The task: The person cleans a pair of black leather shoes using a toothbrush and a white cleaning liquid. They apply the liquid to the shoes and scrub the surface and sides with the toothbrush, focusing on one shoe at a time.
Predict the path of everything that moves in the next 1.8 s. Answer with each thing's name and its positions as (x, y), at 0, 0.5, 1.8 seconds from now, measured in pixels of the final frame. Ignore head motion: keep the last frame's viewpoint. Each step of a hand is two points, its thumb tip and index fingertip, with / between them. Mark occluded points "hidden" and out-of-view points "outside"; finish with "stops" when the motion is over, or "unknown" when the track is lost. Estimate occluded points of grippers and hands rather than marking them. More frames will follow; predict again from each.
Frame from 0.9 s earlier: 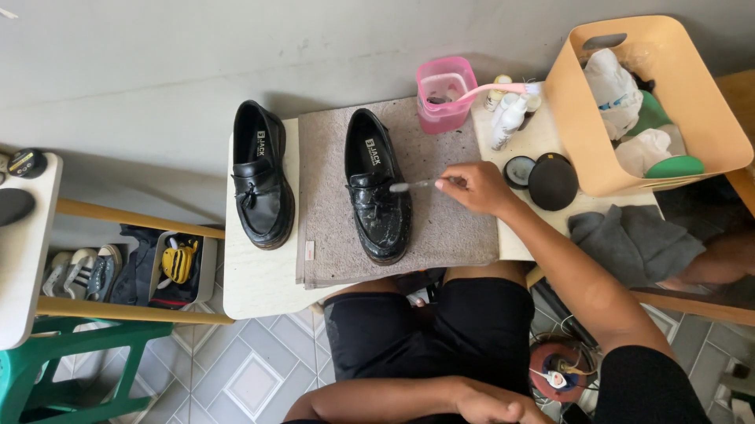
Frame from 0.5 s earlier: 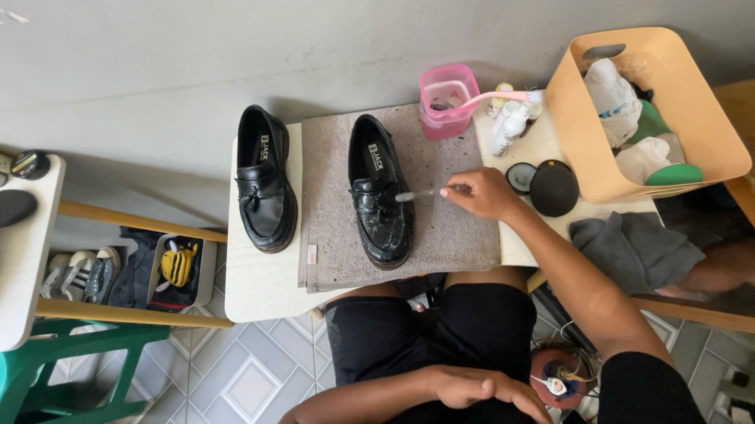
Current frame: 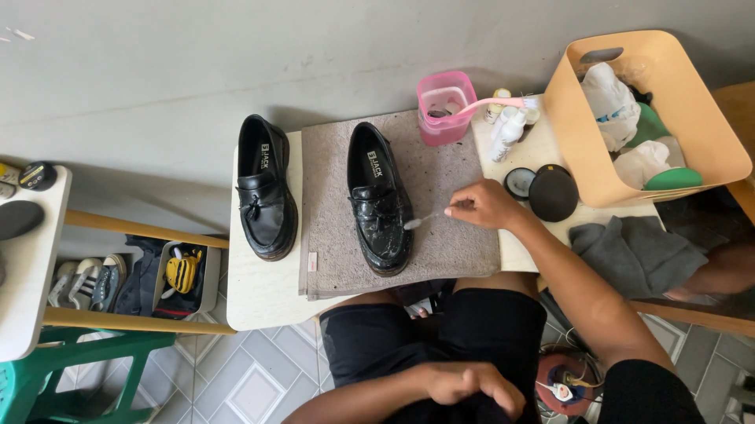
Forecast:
gray toothbrush: (434, 216) (462, 127) (383, 182)
black leather tassel loafer: (379, 200) (379, 205) (347, 206)
left hand: (469, 382)/outside (389, 142)/(387, 152) (288, 131)/(349, 163)
right hand: (448, 207)/(454, 213) (481, 150)/(481, 140) (407, 182)/(396, 181)

